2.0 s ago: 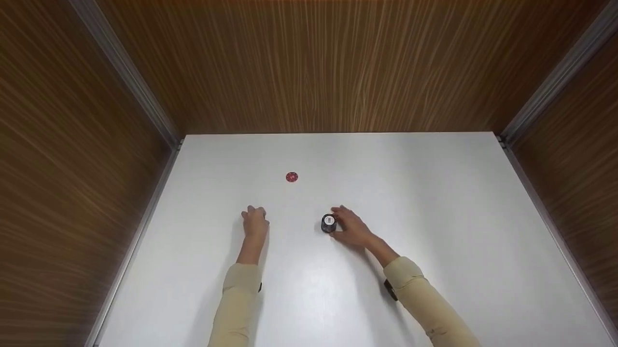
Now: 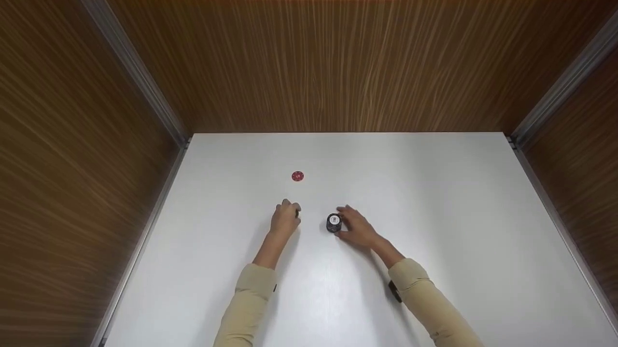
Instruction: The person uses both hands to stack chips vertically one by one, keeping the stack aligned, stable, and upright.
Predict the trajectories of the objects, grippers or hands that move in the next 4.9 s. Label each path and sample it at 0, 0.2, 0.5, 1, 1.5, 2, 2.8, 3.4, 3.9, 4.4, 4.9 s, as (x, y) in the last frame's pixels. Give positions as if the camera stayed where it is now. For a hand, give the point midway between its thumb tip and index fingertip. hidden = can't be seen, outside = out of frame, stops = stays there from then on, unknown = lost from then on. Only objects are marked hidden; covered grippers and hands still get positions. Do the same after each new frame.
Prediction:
green poker chip with white center: (297, 212) (303, 212) (312, 214) (332, 214) hidden hidden (334, 218) stops
left hand: (305, 212) (311, 211) (319, 212) (339, 213) (345, 214) (345, 214) (334, 222) (335, 218) (336, 218) (335, 220) (332, 222)

